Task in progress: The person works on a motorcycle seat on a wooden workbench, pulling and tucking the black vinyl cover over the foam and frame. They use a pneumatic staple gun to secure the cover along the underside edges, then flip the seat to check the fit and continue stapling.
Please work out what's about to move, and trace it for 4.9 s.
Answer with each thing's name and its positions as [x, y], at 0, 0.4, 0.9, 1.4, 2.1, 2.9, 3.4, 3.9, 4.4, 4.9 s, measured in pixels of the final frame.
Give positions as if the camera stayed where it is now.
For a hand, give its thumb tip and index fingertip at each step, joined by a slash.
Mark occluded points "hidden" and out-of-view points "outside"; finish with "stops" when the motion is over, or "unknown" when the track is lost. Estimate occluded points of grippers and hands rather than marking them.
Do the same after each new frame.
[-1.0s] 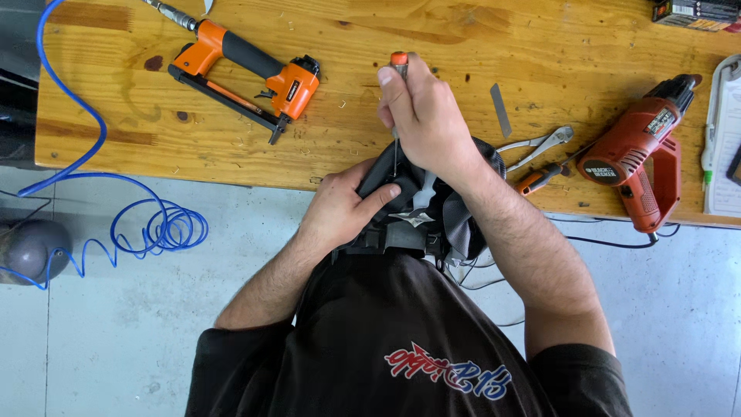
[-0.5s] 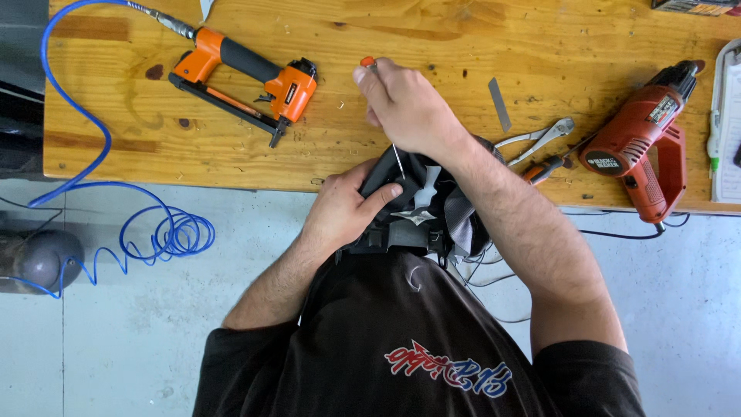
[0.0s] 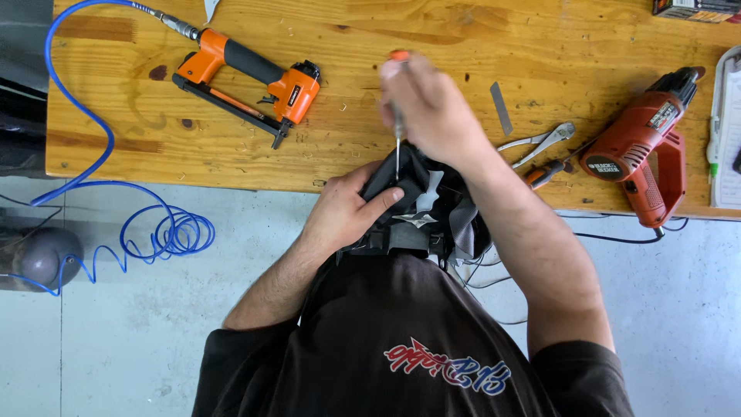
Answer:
orange and black pneumatic staple gun: [249, 74] [249, 74] [249, 74] [243, 89] [326, 194] [343, 154] [344, 148] [341, 160] [343, 144] [344, 131]
orange-capped gray screwdriver: [398, 112] [500, 80] [455, 119] [451, 123] hidden hidden hidden hidden hidden hidden
black vinyl motorcycle seat: [419, 204] [416, 198] [416, 198] [416, 198] [416, 198] [416, 198] [416, 198] [406, 222] stops
left hand: [398, 197]/[392, 167] [338, 164]/[334, 145] [254, 156]/[260, 115] [272, 139]/[252, 124] [365, 194]/[357, 175] [357, 113]/[375, 116] [326, 136]/[319, 137] [363, 102]/[363, 125] [354, 100]/[352, 128] [357, 93]/[362, 119]
right hand: [392, 72]/[392, 101] [529, 74]/[515, 78] [471, 127]/[484, 115] [483, 122]/[484, 116] [361, 180]/[343, 160] [373, 155]/[375, 129] [376, 155]/[381, 130] [360, 169]/[377, 157] [366, 145]/[390, 170] [364, 141]/[386, 165]

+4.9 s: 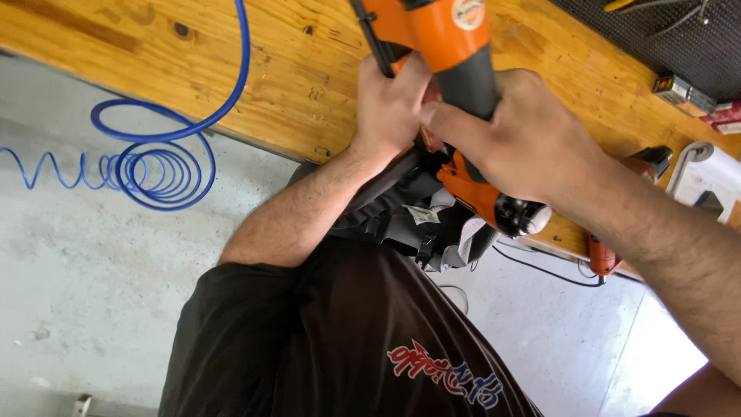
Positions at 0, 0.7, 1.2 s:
orange and black pneumatic staple gun: [457, 102] [416, 95] [414, 94]
left hand: [424, 65]/[420, 96] [370, 71]/[368, 84] [368, 79]/[369, 84]
right hand: [431, 120]/[444, 153] [396, 113]/[457, 125] [396, 116]/[449, 127]

